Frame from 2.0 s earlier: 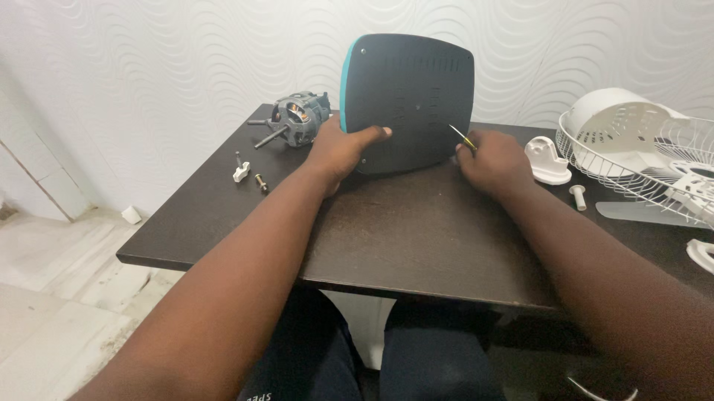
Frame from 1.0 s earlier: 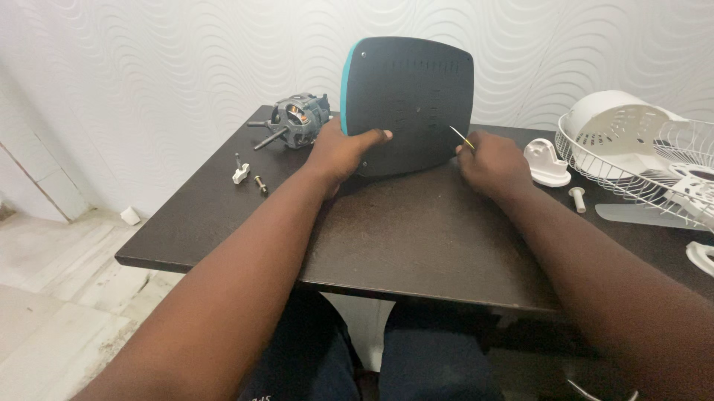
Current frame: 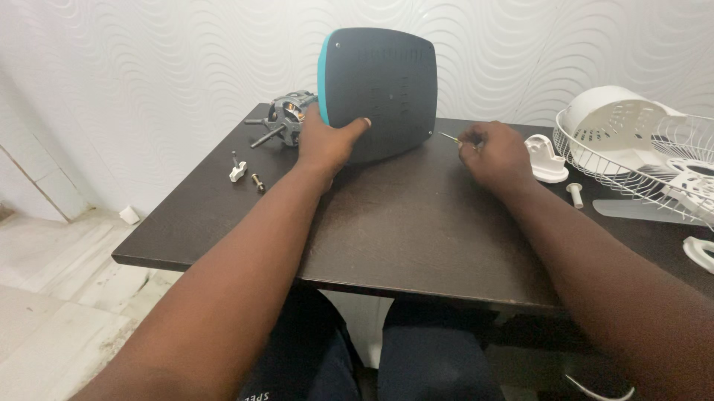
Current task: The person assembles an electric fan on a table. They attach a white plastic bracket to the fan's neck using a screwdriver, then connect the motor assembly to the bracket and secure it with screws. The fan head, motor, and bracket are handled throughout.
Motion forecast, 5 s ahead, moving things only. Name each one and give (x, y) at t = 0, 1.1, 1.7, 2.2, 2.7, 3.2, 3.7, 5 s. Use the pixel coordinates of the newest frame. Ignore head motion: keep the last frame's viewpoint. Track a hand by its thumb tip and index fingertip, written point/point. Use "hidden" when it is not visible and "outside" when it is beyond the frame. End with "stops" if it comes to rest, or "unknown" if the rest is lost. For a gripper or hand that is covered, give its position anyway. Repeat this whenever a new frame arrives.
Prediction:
left hand: (365, 123)/(335, 106) (369, 128)/(343, 105) (370, 130)/(346, 105) (373, 133)/(350, 105) (373, 131)/(353, 107) (371, 133)/(352, 110) (374, 132)/(356, 109) (375, 138)/(363, 125)

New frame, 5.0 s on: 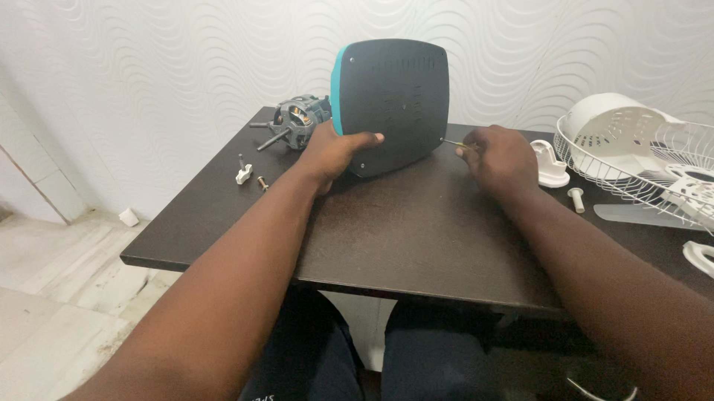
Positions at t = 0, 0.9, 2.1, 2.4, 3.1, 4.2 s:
teal fan base with neck: (390, 106) (392, 108) (420, 116) (422, 118) (428, 117) (470, 111)
yellow-handled screwdriver: (464, 146) (461, 151) (469, 122) (470, 120) (473, 118) (532, 108)
left hand: (378, 141)/(365, 128) (376, 144)/(373, 135) (413, 165)/(399, 151) (418, 169)/(402, 147) (419, 159)/(410, 141) (455, 174)/(459, 139)
right hand: (456, 152)/(470, 148) (468, 143)/(473, 153) (472, 122)/(470, 148) (473, 122)/(472, 147) (473, 120)/(473, 142) (476, 138)/(518, 102)

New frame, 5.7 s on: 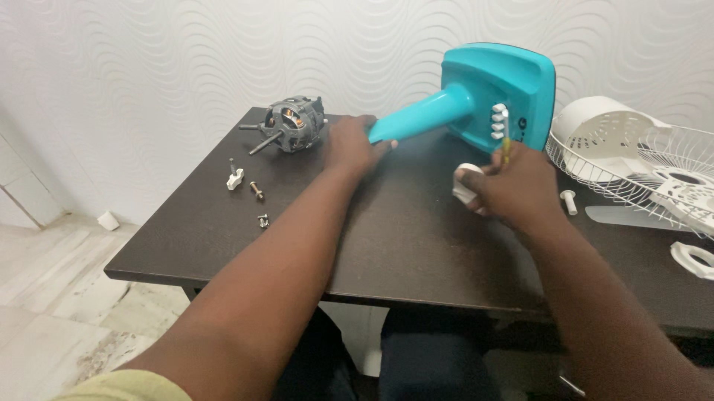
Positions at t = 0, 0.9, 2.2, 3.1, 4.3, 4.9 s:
teal fan base with neck: (482, 100) (494, 108) (500, 107) (503, 108) (505, 96) (496, 102)
yellow-handled screwdriver: (507, 143) (437, 129) (446, 126) (463, 129) stops
white plastic bracket: (466, 184) (393, 166) (392, 155) (372, 144) (374, 140) (374, 154)
left hand: (391, 146)/(373, 125) (384, 143)/(383, 128) (404, 168)/(386, 127) (376, 161)/(368, 141) (385, 164)/(373, 122) (362, 111)/(368, 142)
right hand: (463, 173)/(490, 171) (401, 151)/(401, 144) (410, 128)/(412, 130) (424, 119)/(430, 128) (420, 120)/(430, 125) (418, 127)/(424, 121)

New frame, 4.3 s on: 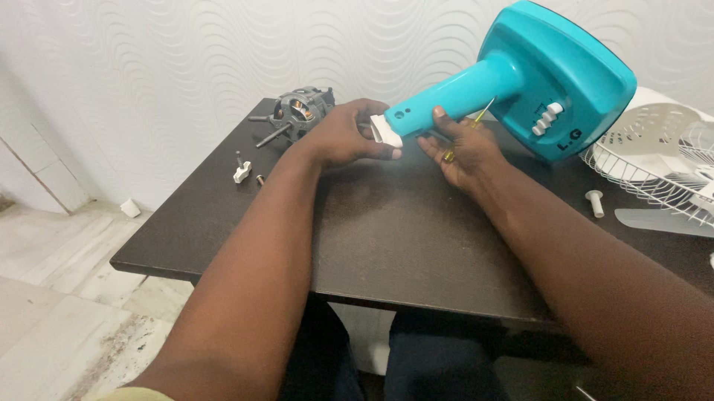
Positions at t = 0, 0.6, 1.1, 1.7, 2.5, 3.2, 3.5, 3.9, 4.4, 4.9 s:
teal fan base with neck: (530, 84) (519, 91) (514, 92) stops
yellow-handled screwdriver: (475, 121) (476, 123) (471, 123) (468, 123) (473, 119) (444, 114) (450, 110) (458, 109) (455, 108) (445, 111)
white plastic bracket: (385, 131) (385, 146) (381, 148) (381, 154) (392, 157) stops
long metal bolt: (261, 180) (261, 180) (261, 180) hidden hidden (390, 108) (397, 111) (415, 116) stops
left hand: (396, 157)/(385, 112) (373, 100)/(379, 133) (340, 173)/(340, 155) (277, 177)/(278, 176) (404, 122)/(403, 104) (411, 119)/(407, 96) (415, 124)/(405, 101) (417, 129)/(404, 116) (410, 118)/(405, 109) (406, 117)/(404, 109)
right hand: (435, 110)/(446, 115) (432, 117)/(439, 111) (430, 120)/(440, 121) (426, 122)/(435, 125) (442, 113)/(439, 125) (420, 114)/(417, 133) (417, 119)/(420, 124) (429, 109)/(427, 112) (428, 118)/(427, 113) (418, 117)/(416, 120)

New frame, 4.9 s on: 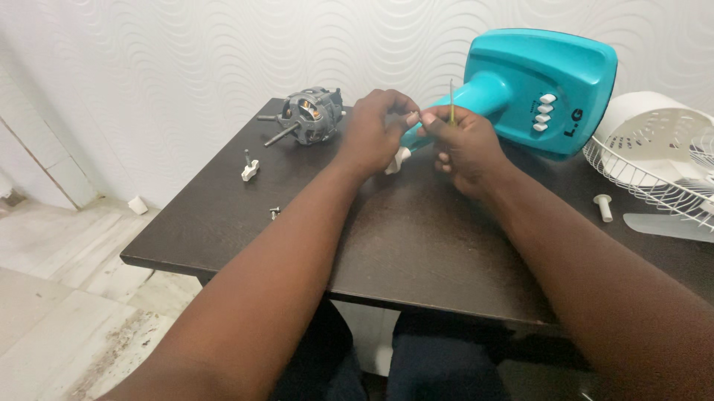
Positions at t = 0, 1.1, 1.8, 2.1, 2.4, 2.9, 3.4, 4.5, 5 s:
yellow-handled screwdriver: (452, 111) (450, 126) (460, 107) (460, 107) (455, 108) (468, 108) (480, 127) (448, 158) (443, 164)
white plastic bracket: (398, 159) (398, 159) (398, 159) (398, 159) (398, 159) (398, 159) (398, 159) (394, 135) (399, 134)
long metal bolt: (419, 116) (423, 116) (422, 113) (418, 111) (419, 112) (431, 113) (448, 139) hidden hidden
left hand: (413, 118)/(411, 109) (413, 116)/(408, 110) (424, 115)/(410, 109) (419, 117)/(411, 101) (415, 107)/(403, 119) (385, 93)/(384, 103) (375, 114)/(365, 128) (396, 103)/(404, 126) (401, 103)/(411, 119)
right hand: (425, 117)/(422, 120) (436, 112)/(428, 115) (429, 114)/(430, 113) (431, 112)/(431, 113) (425, 115)/(426, 113) (440, 112)/(442, 116) (457, 138)/(455, 138) (431, 135)/(426, 136) (419, 144)/(420, 144)

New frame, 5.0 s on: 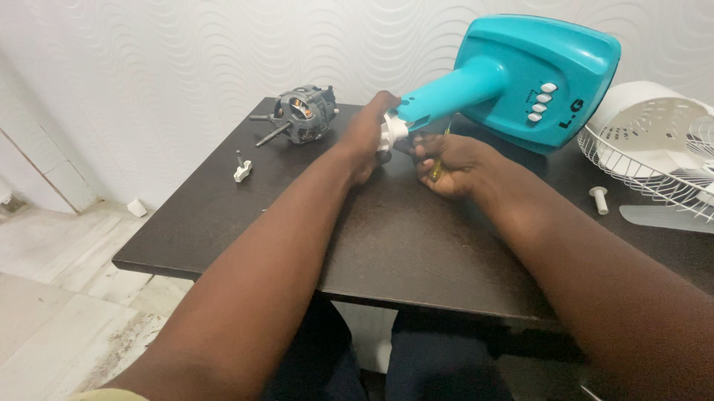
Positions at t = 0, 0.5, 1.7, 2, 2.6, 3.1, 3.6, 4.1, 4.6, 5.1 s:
white plastic bracket: (392, 130) (399, 134) (389, 137) (384, 143) (386, 142) (391, 146) (393, 150) (393, 149) (393, 148) (391, 143)
left hand: (395, 98)/(407, 115) (400, 101)/(411, 118) (363, 109)/(373, 112) (366, 105)/(360, 83) (384, 98)/(387, 92) (394, 111)/(402, 97) (403, 119)/(405, 94) (400, 122)/(403, 96) (400, 123)/(402, 97) (392, 109)/(395, 105)
right hand: (415, 140)/(416, 139) (417, 144)/(416, 139) (423, 108)/(422, 120) (417, 115)/(416, 128) stops

